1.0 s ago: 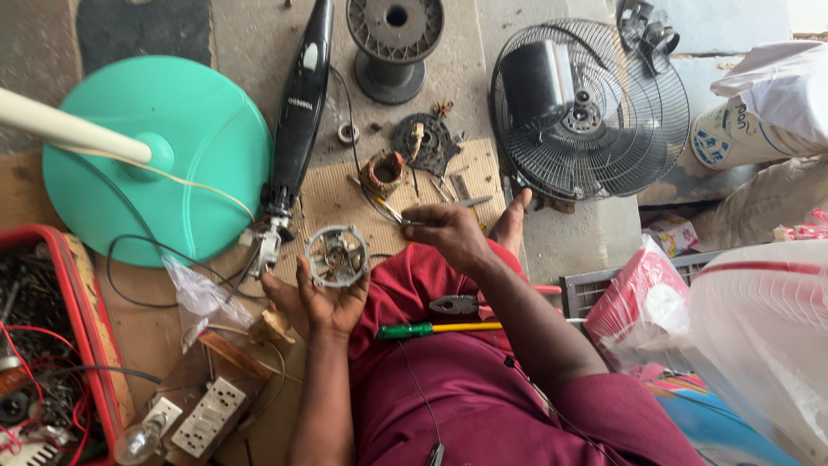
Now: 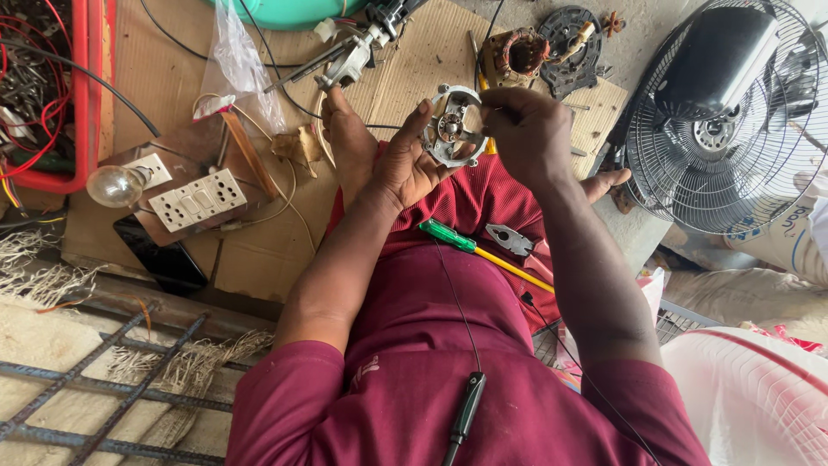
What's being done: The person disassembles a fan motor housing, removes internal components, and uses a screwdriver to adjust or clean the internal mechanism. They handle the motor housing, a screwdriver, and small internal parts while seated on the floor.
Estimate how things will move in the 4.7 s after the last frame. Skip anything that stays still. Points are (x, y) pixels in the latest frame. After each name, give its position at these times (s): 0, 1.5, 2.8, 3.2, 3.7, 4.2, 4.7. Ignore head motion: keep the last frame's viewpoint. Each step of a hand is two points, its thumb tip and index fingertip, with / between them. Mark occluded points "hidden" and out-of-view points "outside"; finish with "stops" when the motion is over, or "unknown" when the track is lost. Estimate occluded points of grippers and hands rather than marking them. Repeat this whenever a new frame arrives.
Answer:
round silver motor end housing: (454, 127) (455, 123) (434, 111) (438, 112) (439, 120) stops
small round metal bearing retainer: (472, 120) hidden (506, 118) (484, 119) (450, 123) (454, 129) (447, 123)
left hand: (423, 107)/(452, 108) (424, 103)/(451, 103) (394, 97)/(433, 96) (400, 100)/(434, 95) (405, 107)/(439, 104) stops
right hand: (484, 116)/(480, 99) (465, 134)/(459, 120) (519, 122)/(516, 112) (494, 119)/(494, 106) (453, 128)/(456, 114) (453, 132)/(452, 115) (448, 140)/(443, 115)

